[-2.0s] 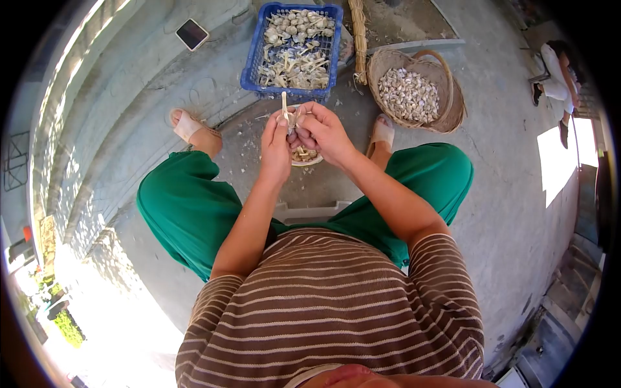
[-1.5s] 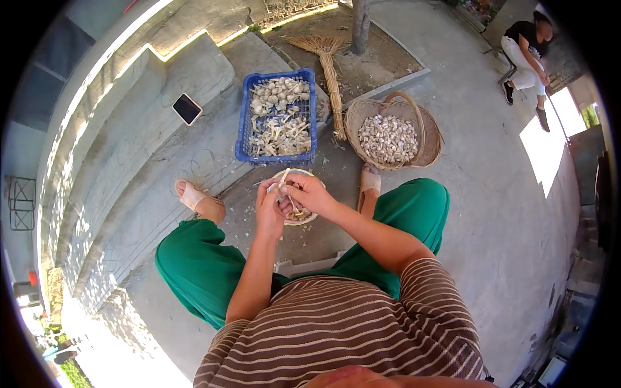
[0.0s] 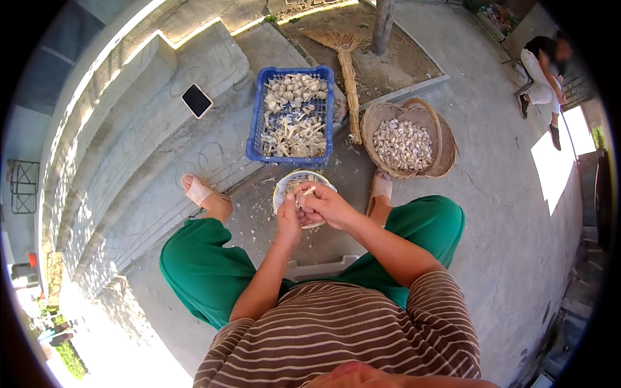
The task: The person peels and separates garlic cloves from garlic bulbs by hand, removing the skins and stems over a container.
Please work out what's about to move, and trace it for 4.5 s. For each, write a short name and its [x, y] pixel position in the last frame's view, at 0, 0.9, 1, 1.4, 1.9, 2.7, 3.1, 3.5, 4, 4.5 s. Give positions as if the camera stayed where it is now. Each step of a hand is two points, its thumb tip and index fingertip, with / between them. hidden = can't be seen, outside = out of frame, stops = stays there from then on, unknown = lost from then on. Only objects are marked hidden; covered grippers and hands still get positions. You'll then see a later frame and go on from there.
garlic bulb with stem: [301, 198] [317, 190] [317, 190] [309, 200] [304, 197] [301, 202] [297, 203] [304, 204] [345, 176] hidden
left hand: [287, 193]/[305, 192] [295, 198]/[291, 199] [293, 196]/[288, 190] [300, 196]/[300, 201] [288, 195]/[292, 196] [291, 199]/[294, 197] [288, 194]/[294, 202] [276, 193]/[289, 194] [292, 193]/[297, 188] [297, 188]/[300, 188]
right hand: [301, 199]/[297, 196] [317, 180]/[304, 177] [317, 180]/[304, 175] [304, 205]/[300, 195] [307, 198]/[300, 191] [304, 198]/[304, 195] [303, 205]/[306, 202] [324, 183]/[309, 190] [350, 163]/[341, 165] [339, 145]/[336, 144]

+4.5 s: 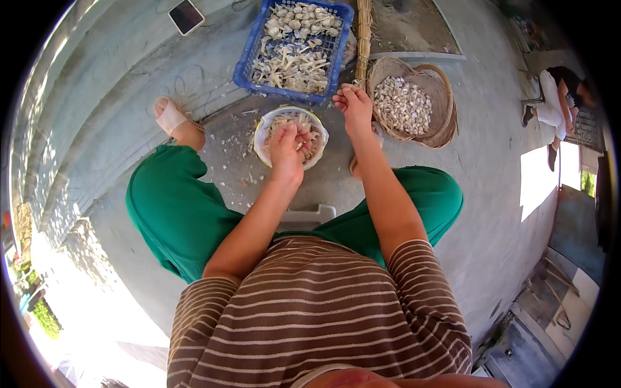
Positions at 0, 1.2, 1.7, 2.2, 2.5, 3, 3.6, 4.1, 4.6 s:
garlic bulb with long stem: hidden hidden hidden [290, 27] [300, 48] [292, 101] [291, 130] [290, 140] [297, 124]
left hand: [293, 127]/[297, 127] [301, 82]/[304, 80] [291, 115]/[294, 113] [271, 100]/[274, 98] [277, 102]/[280, 100] [285, 106]/[286, 102] [275, 119]/[297, 119] [268, 123]/[295, 131] [296, 135]/[304, 111]
right hand: [350, 88]/[345, 86] [307, 61]/[305, 58] [308, 71]/[306, 64] [298, 35]/[288, 26] [299, 52]/[303, 49] [289, 94]/[297, 97] [288, 116]/[293, 118] [288, 132]/[296, 130] [305, 113]/[296, 111]

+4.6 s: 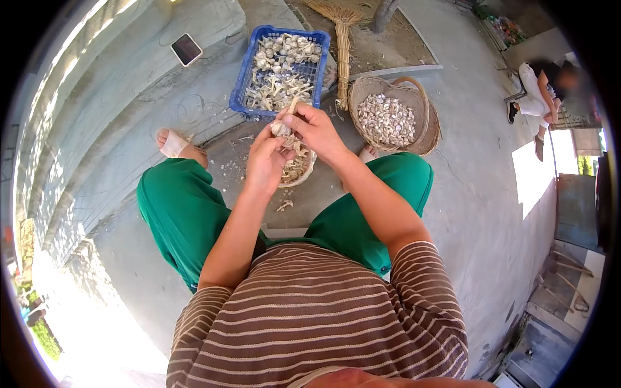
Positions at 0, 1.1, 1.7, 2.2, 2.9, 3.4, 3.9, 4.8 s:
garlic bulb with long stem: [280, 128] [268, 130] [268, 129] [269, 129] [272, 127] [272, 127] [269, 128] [260, 139]
left hand: [279, 136]/[285, 118] [272, 135]/[265, 124] [268, 134]/[264, 122] [266, 131]/[265, 120] [272, 133]/[268, 120] [271, 133]/[268, 121] [259, 128]/[263, 118] [268, 132]/[268, 128]
right hand: [286, 119]/[279, 118] [276, 129]/[277, 136] [275, 130]/[275, 137] [279, 126]/[278, 134] [279, 126]/[279, 131] [279, 127]/[281, 133] [279, 132]/[276, 133] [276, 134]/[276, 133]

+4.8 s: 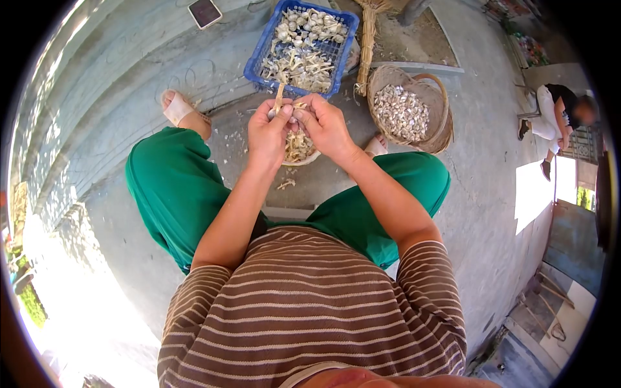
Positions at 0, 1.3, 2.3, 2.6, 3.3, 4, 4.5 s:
garlic bulb with long stem: [278, 113] [295, 107] [302, 106] stops
left hand: [289, 106]/[289, 103] [302, 113]/[297, 95] [300, 111]/[299, 99] [289, 106]/[294, 98] [283, 101]/[291, 96] [282, 100]/[288, 106] [292, 99]/[291, 112]
right hand: [298, 110]/[297, 108] [302, 101]/[302, 107] [307, 102]/[304, 108] [304, 105]/[302, 109] [313, 100]/[312, 103] [303, 117]/[302, 102] [302, 109]/[297, 107]

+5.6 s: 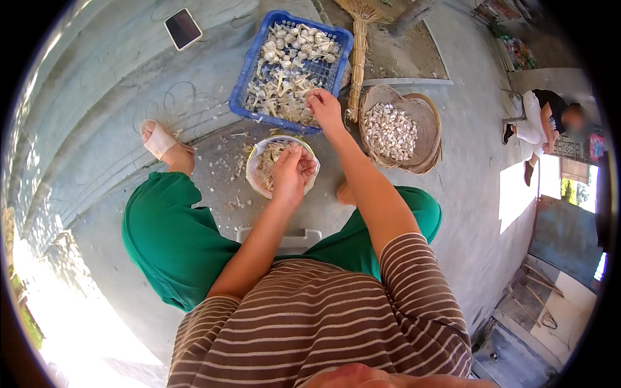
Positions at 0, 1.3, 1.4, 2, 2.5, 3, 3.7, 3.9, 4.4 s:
white garlic bulb with short stem: hidden [298, 94] [293, 122] [298, 167] [311, 182] [310, 179] [294, 178] [289, 177] [301, 181]
left hand: [295, 147]/[303, 153] [280, 139]/[285, 132] [274, 140]/[279, 131] [283, 166]/[286, 155] [300, 176]/[307, 176] [308, 179]/[311, 176] [288, 168]/[301, 177] [276, 164]/[298, 173] [294, 165]/[301, 183]
right hand: [312, 96]/[308, 94] [295, 104]/[302, 88] [294, 134]/[296, 114] [317, 177]/[304, 158] [312, 186]/[315, 177] [312, 171]/[310, 171] [328, 145]/[325, 142] [307, 168]/[301, 162] [314, 182]/[315, 175]

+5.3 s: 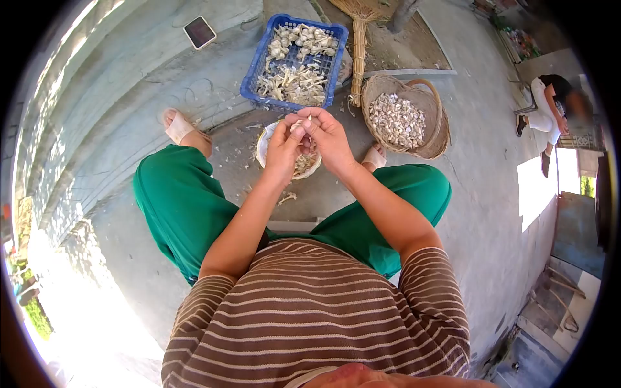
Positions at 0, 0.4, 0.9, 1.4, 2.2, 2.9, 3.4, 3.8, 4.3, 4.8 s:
left hand: [299, 124]/[302, 120] [280, 120]/[295, 122] [283, 124]/[296, 122] [297, 137]/[294, 126] [294, 135]/[292, 122] [291, 132]/[289, 117] [287, 127]/[290, 118] [294, 129]/[300, 117] [295, 135]/[302, 125] [283, 124]/[294, 116]
right hand: [306, 120]/[302, 114] [291, 129]/[292, 122] [297, 119]/[298, 121] [301, 129]/[298, 127] [298, 124]/[300, 123] [294, 129]/[294, 122] [293, 132]/[296, 119] [298, 134]/[300, 121] [297, 141]/[308, 125] [298, 132]/[302, 129]

